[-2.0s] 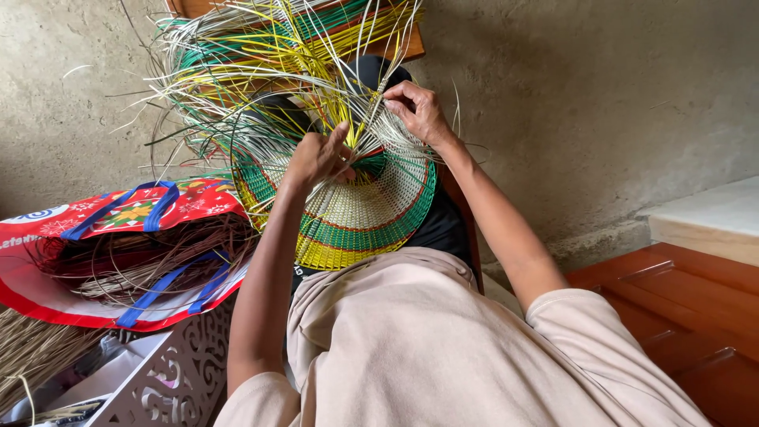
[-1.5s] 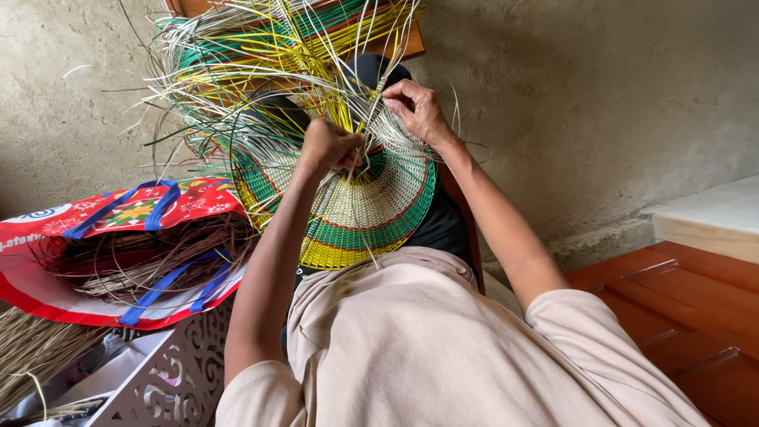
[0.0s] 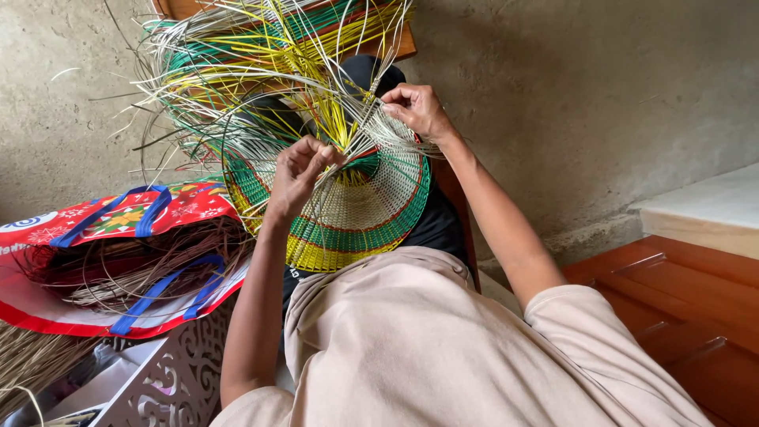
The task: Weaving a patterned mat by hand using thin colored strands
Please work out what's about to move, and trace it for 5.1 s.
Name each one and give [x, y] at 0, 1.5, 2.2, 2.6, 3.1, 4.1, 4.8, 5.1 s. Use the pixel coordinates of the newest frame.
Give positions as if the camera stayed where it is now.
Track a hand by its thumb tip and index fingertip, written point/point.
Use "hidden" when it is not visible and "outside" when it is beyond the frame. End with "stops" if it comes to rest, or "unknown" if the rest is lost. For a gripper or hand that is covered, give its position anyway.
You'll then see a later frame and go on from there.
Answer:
left hand: [333, 149]/[331, 160] [235, 241]/[234, 247] [364, 146]/[353, 147] [370, 132]/[365, 138] [355, 125]/[354, 139] [363, 136]/[361, 144] stops
right hand: [381, 109]/[381, 102] [396, 114]/[391, 98] [404, 113]/[400, 101] [402, 111]/[397, 99] [393, 118]/[388, 107] [339, 112]/[346, 121] [362, 119]/[363, 129] [345, 107]/[352, 116]

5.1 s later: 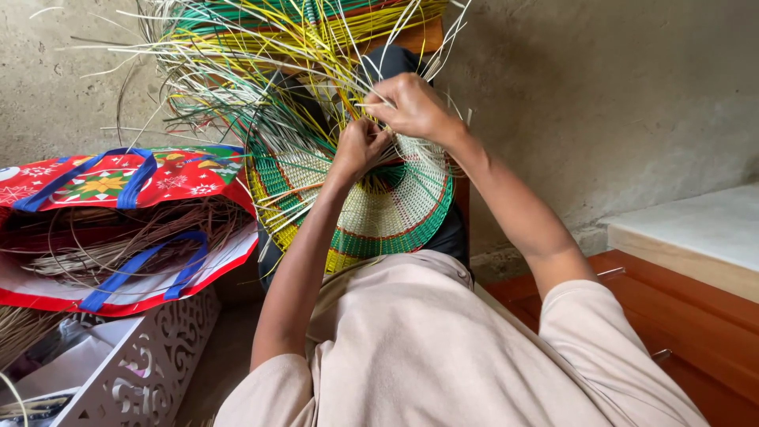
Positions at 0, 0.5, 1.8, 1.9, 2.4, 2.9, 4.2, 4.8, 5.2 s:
right hand: [375, 109]/[381, 120] [382, 152]/[394, 158] [384, 143]/[398, 146] [383, 159]/[401, 162] [392, 122]/[401, 132] [394, 117]/[399, 124] [411, 139]/[417, 145] [391, 107]/[385, 102] [389, 101]/[382, 96]

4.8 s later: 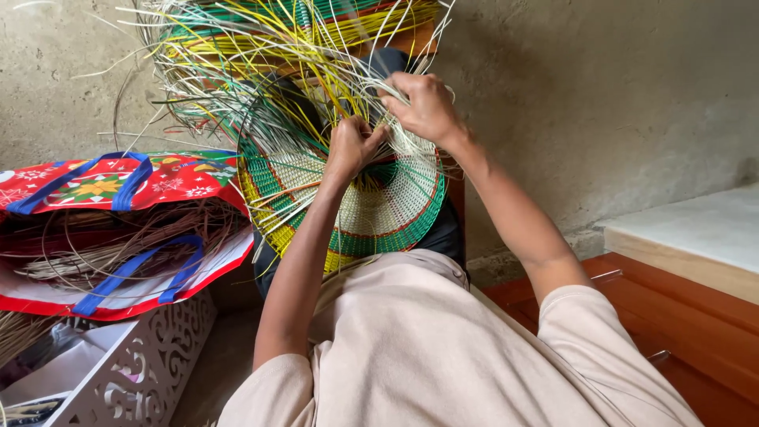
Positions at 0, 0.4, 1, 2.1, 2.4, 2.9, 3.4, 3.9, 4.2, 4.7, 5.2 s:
right hand: [385, 105]/[380, 101] [384, 101]/[376, 95] [397, 139]/[419, 146] [386, 130]/[397, 138] [399, 136]/[409, 138] [405, 126]/[427, 136] [389, 119]/[390, 122] [381, 102]/[385, 103] [396, 127]/[403, 129] [409, 129]/[424, 138] [404, 133]/[411, 127]

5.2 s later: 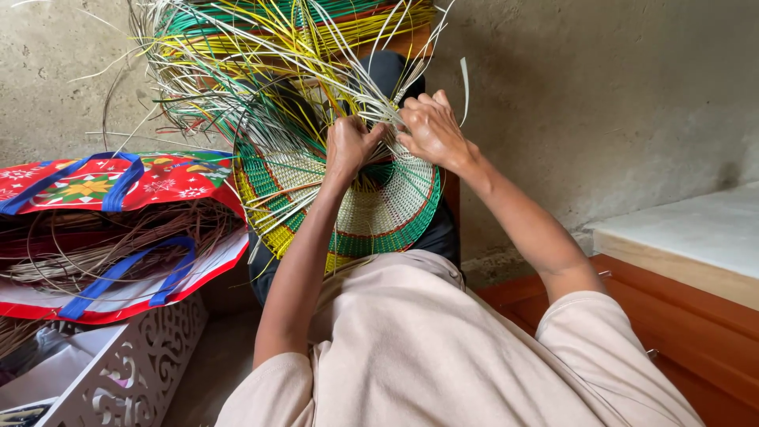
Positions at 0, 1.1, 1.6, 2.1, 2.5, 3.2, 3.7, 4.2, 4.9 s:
right hand: [402, 136]/[410, 130] [393, 106]/[399, 113] [394, 96]/[393, 98] [377, 125]/[400, 127] [401, 131]/[420, 138] [409, 124]/[424, 130] [379, 104]/[393, 112] [407, 106]/[396, 116] [367, 96]/[383, 100]

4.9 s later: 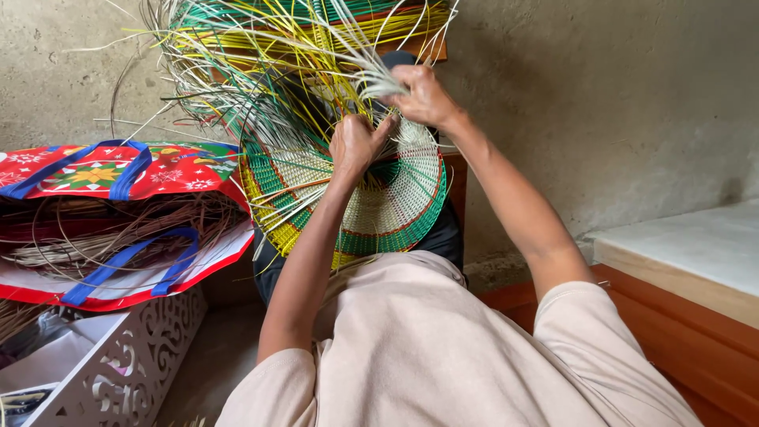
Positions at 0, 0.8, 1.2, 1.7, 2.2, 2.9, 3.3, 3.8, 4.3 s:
right hand: [377, 95]/[392, 99] [406, 112]/[415, 117] [390, 97]/[380, 99] [407, 103]/[406, 111] [388, 142]/[410, 143] [395, 99]/[388, 105] [388, 90]/[390, 89] [388, 86]/[392, 83] [402, 105]/[410, 107]

